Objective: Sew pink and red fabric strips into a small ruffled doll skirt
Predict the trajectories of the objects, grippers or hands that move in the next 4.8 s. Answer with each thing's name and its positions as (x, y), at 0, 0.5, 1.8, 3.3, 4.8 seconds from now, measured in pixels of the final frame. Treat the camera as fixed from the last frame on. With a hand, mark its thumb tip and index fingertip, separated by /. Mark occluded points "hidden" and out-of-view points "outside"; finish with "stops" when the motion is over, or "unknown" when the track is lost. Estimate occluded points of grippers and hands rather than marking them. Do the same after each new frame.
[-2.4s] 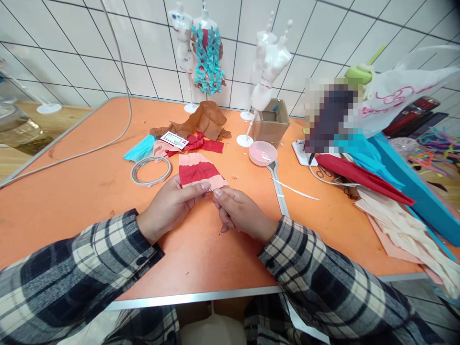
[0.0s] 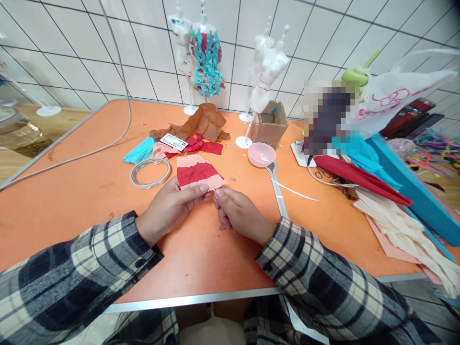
black-handled metal tweezers: (219, 198) (219, 199) (219, 199) (230, 198) (237, 193)
left hand: (212, 186)/(214, 179) (211, 186)/(211, 178) (211, 188)/(213, 176) (203, 185)/(203, 177) (209, 180)/(216, 175)
right hand: (212, 190)/(218, 208) (211, 190)/(220, 207) (211, 192)/(222, 210) (208, 205)/(209, 204) (213, 193)/(215, 187)

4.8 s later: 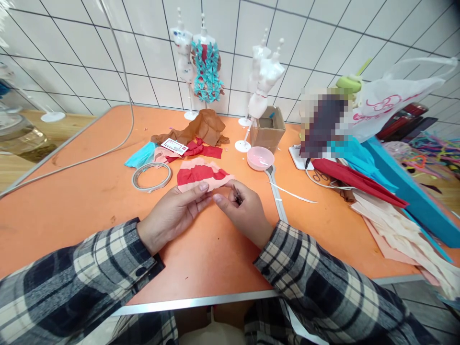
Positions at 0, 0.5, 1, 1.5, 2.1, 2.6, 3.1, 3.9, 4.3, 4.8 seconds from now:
pink and red striped fabric piece: (201, 174) (193, 173) (191, 173) (191, 177) (196, 178) stops
black-handled metal tweezers: (236, 196) (223, 218) (216, 209) (218, 206) stops
left hand: (209, 184)/(216, 179) (205, 184)/(206, 187) (206, 181)/(202, 183) (204, 182)/(203, 183) (210, 186)/(210, 189) (210, 186)/(210, 191) (209, 186)/(211, 189) (211, 185)/(212, 192) (210, 185)/(209, 185) (209, 185)/(210, 192)
right hand: (213, 196)/(215, 191) (211, 198)/(204, 207) (211, 199)/(211, 214) (212, 199)/(212, 214) (211, 199)/(212, 215) (212, 199)/(215, 215) stops

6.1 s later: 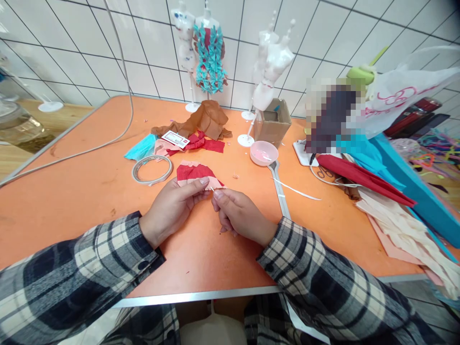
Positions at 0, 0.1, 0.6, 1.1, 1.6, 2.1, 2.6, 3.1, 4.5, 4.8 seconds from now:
left hand: (213, 180)/(215, 193) (213, 180)/(215, 191) (214, 180)/(214, 189) (214, 180)/(213, 189) (210, 177)/(209, 183) (213, 180)/(215, 193) (212, 180)/(216, 187) (212, 179)/(211, 183) (210, 180)/(209, 186) (212, 182)/(212, 188)

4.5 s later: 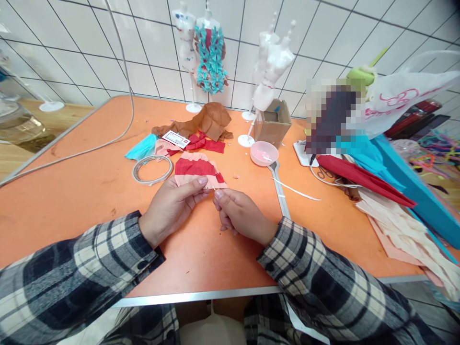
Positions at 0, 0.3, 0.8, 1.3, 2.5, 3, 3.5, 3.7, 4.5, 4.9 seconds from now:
pink and red striped fabric piece: (198, 169) (198, 170) (198, 170) (199, 170) (195, 170) (197, 170) (197, 169) (197, 170) (197, 171) (209, 174)
black-handled metal tweezers: (219, 198) (219, 199) (219, 199) (219, 199) (227, 195) (225, 198) (225, 198) (226, 198) (226, 198) (252, 178)
right hand: (212, 193)/(219, 209) (212, 194)/(220, 210) (212, 193)/(220, 210) (211, 195)/(221, 211) (213, 200)/(224, 193) (208, 203)/(221, 197) (212, 199)/(220, 198) (211, 201)/(219, 197) (214, 198)/(220, 200) (235, 170)/(242, 182)

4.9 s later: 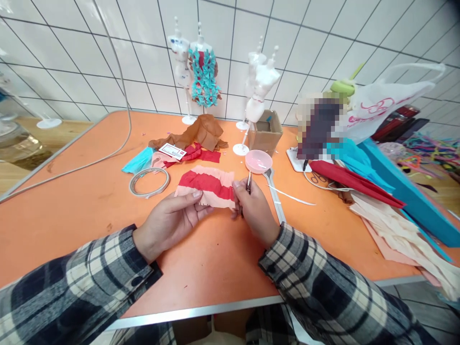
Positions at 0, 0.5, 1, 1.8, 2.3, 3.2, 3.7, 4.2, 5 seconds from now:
pink and red striped fabric piece: (206, 185) (207, 187) (206, 186) (192, 183) (192, 185) (190, 183) (186, 179) (191, 185) (194, 182)
black-handled metal tweezers: (248, 187) (250, 187) (247, 189) (220, 220) (220, 232) (224, 224) (237, 204) (219, 228) (221, 221)
left hand: (206, 194)/(206, 194) (207, 193)/(205, 193) (208, 195)/(208, 194) (199, 188)/(199, 188) (206, 189)/(205, 192) (200, 186)/(201, 187) (196, 183)/(195, 180) (207, 190)/(205, 196) (209, 194)/(210, 193)
right hand: (231, 180)/(239, 191) (227, 190)/(245, 188) (222, 194)/(242, 189) (205, 209)/(208, 217) (203, 208)/(206, 219) (209, 204)/(208, 214) (235, 183)/(227, 194) (204, 212)/(210, 220) (209, 206)/(211, 217)

